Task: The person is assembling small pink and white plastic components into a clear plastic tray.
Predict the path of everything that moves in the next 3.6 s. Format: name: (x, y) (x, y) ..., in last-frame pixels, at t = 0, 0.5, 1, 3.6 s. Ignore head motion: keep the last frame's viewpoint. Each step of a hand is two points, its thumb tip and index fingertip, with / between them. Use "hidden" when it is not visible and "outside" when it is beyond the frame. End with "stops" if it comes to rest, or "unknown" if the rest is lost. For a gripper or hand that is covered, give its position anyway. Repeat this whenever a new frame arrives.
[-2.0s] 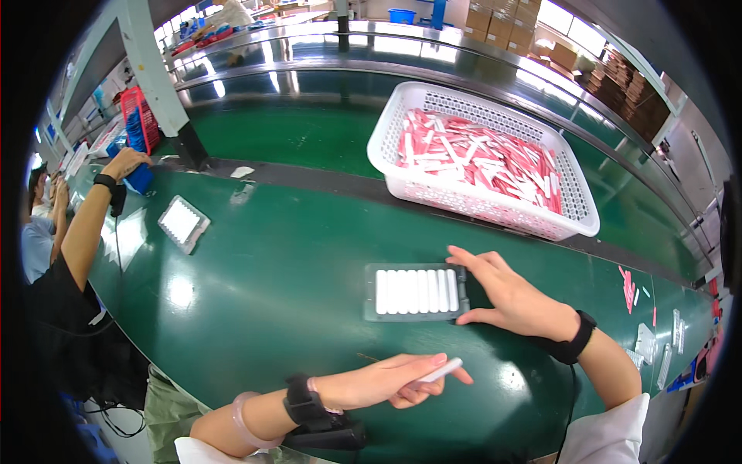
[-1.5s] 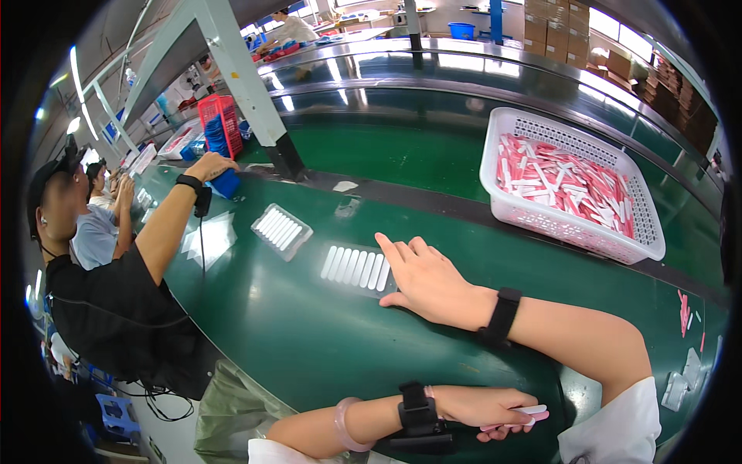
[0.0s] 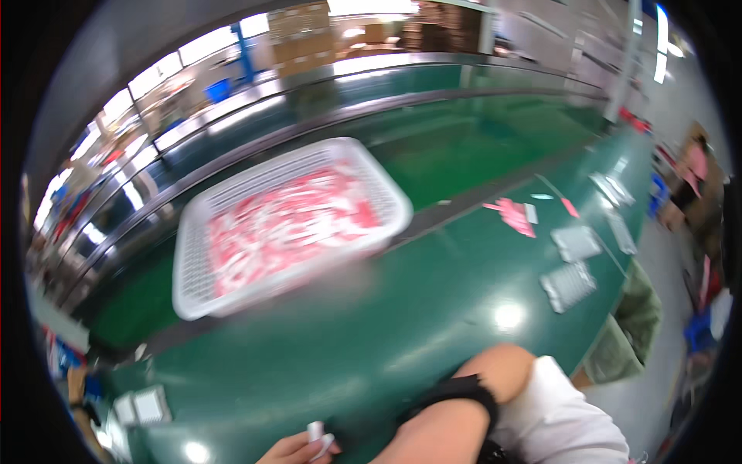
small bunch of white and pink plastic sticks: (319, 438) (316, 429) (312, 419) hidden
left hand: (315, 440)/(325, 440) (306, 435)/(316, 438) (312, 423)/(326, 426) unknown

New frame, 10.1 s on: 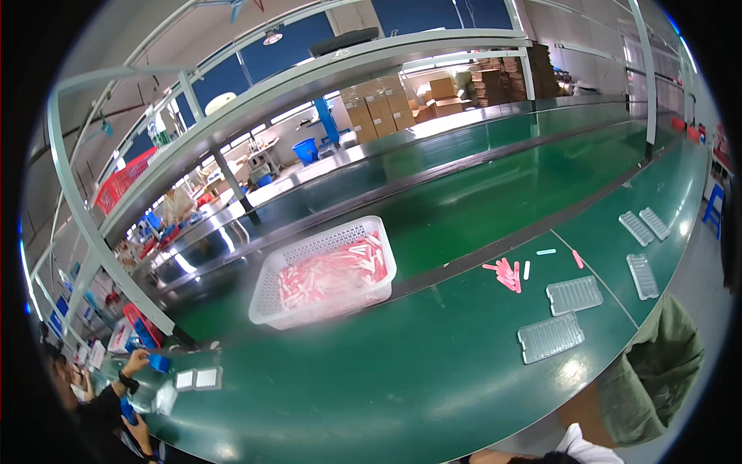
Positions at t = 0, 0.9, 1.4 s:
right hand: (413, 438)/(411, 427) (397, 455)/(401, 442) outside/(422, 455)

